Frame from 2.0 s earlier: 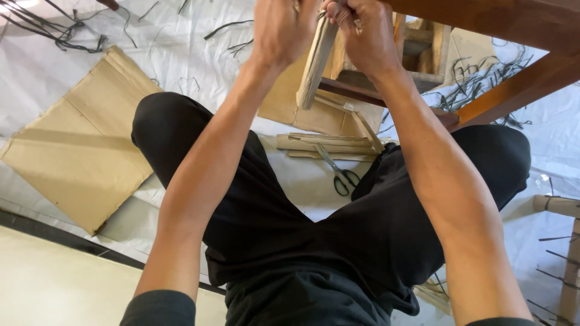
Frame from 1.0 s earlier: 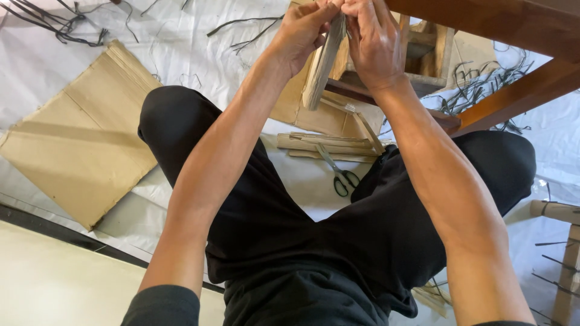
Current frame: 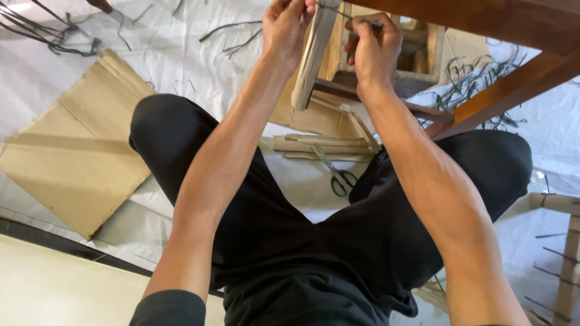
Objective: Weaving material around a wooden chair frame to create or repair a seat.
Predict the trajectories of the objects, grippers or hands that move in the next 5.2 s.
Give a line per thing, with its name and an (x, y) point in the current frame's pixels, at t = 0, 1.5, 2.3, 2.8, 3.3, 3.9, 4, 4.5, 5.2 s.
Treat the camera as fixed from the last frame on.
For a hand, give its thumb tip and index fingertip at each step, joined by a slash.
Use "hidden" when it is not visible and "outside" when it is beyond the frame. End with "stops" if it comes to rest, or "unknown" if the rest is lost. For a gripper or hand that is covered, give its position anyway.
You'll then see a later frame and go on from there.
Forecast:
dark tying string: (333, 10) (322, 6) (323, 16) (324, 24) (326, 19) (321, 12) (322, 12) (324, 11) (315, 22)
left hand: outside (308, 2)/(299, 5) (313, 5)/(310, 10) (317, 5)/(318, 22) (315, 11)/(317, 14) (311, 12)/(310, 13) (310, 12)/(308, 12) (318, 10)/(314, 6) (318, 47)/(311, 11)
right hand: (358, 18)/(355, 22) (336, 4)/(337, 7) (323, 25)/(316, 31) (315, 28)/(308, 36) (326, 23)/(317, 30) (328, 13)/(320, 14) (328, 13)/(321, 14) (329, 13)/(321, 20) (353, 24)/(349, 27)

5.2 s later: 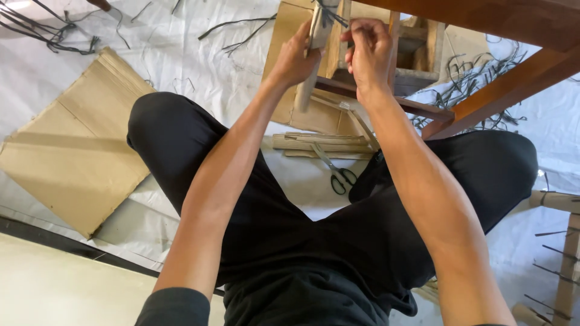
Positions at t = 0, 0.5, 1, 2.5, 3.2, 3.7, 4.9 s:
folded cardboard strip: (315, 47) (313, 47) (315, 62) (311, 46) (306, 46) (309, 45) (315, 43)
dark tying string: hidden hidden hidden (348, 120) (330, 33) (333, 30) (315, 53)
left hand: (322, 46)/(314, 10) (328, 34)/(315, 3) (322, 46)/(315, 33) (317, 44)/(311, 37) (292, 25)/outside (297, 24)/(297, 1) (305, 46)/(303, 51)
right hand: (357, 22)/(353, 26) (357, 55)/(354, 53) (376, 159)/(380, 168) (352, 126)/(348, 129) (332, 22)/(328, 19) (336, 18)/(331, 10) (331, 65)/(330, 59)

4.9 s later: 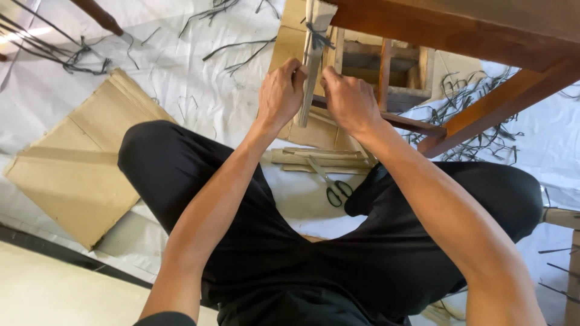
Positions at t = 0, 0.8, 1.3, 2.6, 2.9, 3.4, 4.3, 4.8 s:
dark tying string: (313, 72) (309, 86) (317, 79) (314, 54) (315, 56) (319, 54) (312, 55) (314, 51)
left hand: (303, 66)/(302, 70) (312, 67)/(314, 82) (309, 76)/(309, 77) (314, 57)/(311, 48) (311, 50)/(311, 58) (316, 46)/(315, 67) (284, 54)/(291, 60) (288, 51)/(294, 60)
right hand: (328, 84)/(327, 78) (318, 76)/(314, 65) (328, 75)/(323, 68) (321, 64)/(316, 54) (318, 63)/(320, 58) (320, 63)/(323, 61) (333, 64)/(336, 71) (331, 57)/(331, 62)

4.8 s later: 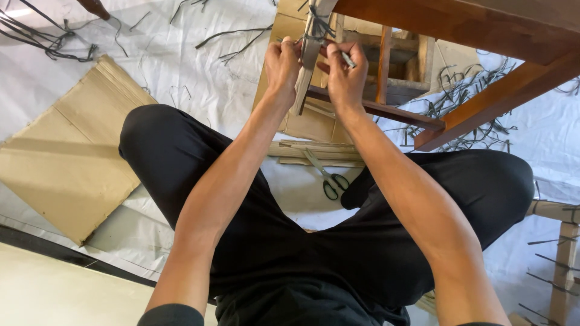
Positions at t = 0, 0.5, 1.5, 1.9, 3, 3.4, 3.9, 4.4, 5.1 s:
left hand: (287, 39)/(293, 49) (278, 35)/(283, 44) (282, 18)/(283, 27) (290, 16)/(289, 18) (310, 38)/(316, 48) (311, 38)/(314, 48) (307, 41)/(305, 45) (306, 46)/(308, 38) (301, 70)/(295, 43)
right hand: (332, 45)/(333, 50) (341, 50)/(342, 57) (323, 40)/(332, 47) (330, 38)/(324, 46) (311, 58)/(310, 66) (317, 51)/(312, 58) (323, 39)/(318, 54) (321, 38)/(313, 49) (344, 95)/(343, 99)

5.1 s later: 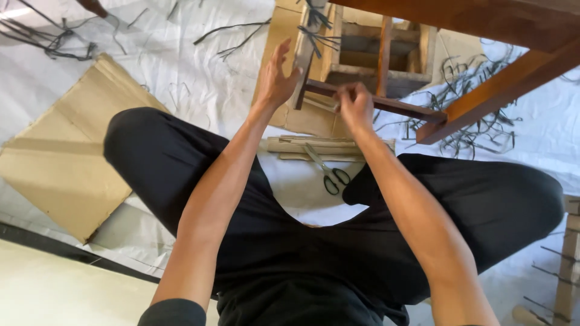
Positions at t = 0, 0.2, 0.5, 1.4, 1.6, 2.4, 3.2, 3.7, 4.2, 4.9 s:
folded cardboard strip: (305, 47) (302, 51) (305, 53) (345, 14) (355, 9) (332, 26) (300, 44) stops
dark tying string: hidden hidden hidden (466, 149) (475, 145) (424, 144) (333, 59) (315, 54) (320, 49) (300, 68)
left hand: (297, 65)/(289, 37) (303, 71)/(298, 58) (299, 63)/(292, 64) (313, 56)/(308, 47) (317, 54)/(310, 46) (307, 62)/(298, 58) (283, 53)/(285, 46) (285, 45)/(292, 18) (288, 45)/(286, 50) (296, 68)/(300, 76)
right hand: (342, 88)/(341, 92) (343, 131)/(343, 133) (372, 157)/(372, 159) (466, 156)/(467, 156) (467, 155)/(471, 152) (425, 147)/(421, 149) (341, 48)/(341, 44) (314, 38)/(309, 35) (326, 54)/(326, 55) (300, 79)/(300, 80)

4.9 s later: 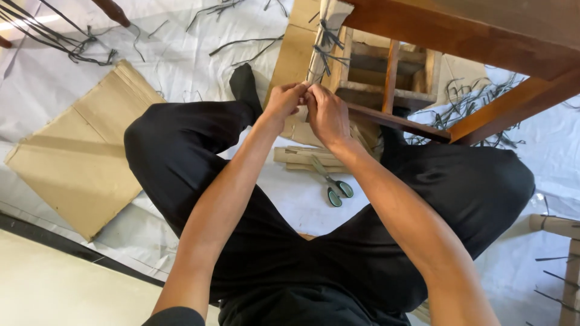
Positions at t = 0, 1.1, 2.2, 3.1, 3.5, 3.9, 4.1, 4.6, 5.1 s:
dark tying string: (309, 83) (304, 74) (308, 73) (314, 72) (314, 69) (312, 66) (313, 67) (314, 68) (317, 74)
left hand: (306, 82)/(309, 91) (304, 91)/(305, 94) (306, 76)/(304, 72) (288, 60)/(286, 66) (286, 57)/(285, 62) (288, 54)/(286, 58) (293, 52)/(290, 56) (306, 66)/(302, 70) (307, 65)/(311, 73)
right hand: (308, 94)/(309, 96) (313, 75)/(314, 70) (313, 82)/(311, 73) (333, 78)/(337, 84) (337, 85)/(347, 82) (324, 69)/(328, 75) (323, 70)/(322, 77) (323, 70)/(318, 75) (311, 82)/(307, 85)

